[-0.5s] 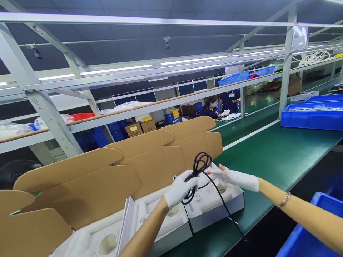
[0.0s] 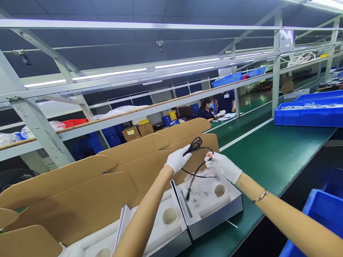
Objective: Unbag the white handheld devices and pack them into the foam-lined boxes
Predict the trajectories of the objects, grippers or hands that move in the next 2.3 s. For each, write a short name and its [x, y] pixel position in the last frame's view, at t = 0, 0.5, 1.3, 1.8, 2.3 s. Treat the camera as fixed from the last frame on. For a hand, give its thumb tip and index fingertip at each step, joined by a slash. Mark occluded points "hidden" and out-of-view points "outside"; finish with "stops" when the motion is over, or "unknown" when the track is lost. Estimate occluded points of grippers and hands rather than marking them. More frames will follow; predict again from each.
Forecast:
bagged white device with black cord: [199, 163] [202, 179] hidden hidden hidden
foam-lined box with open cardboard lid: [206, 189] [206, 188] [203, 136] stops
empty blue plastic bin: [320, 223] [320, 223] [320, 223] [320, 223] outside
left hand: [190, 156]/[190, 147] [201, 187]/[200, 174] unknown

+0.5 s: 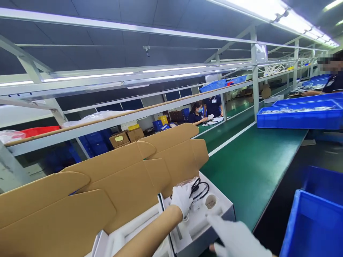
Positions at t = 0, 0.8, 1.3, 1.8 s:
foam-lined box with open cardboard lid: [196, 200] [190, 142] stops
empty blue plastic bin: [317, 228] [317, 228] [317, 228] outside

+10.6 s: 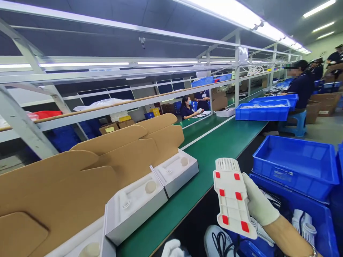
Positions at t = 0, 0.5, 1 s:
white corded device with red pads: hidden [209, 192] [215, 198]
clear plastic bag: hidden [208, 241] [213, 248]

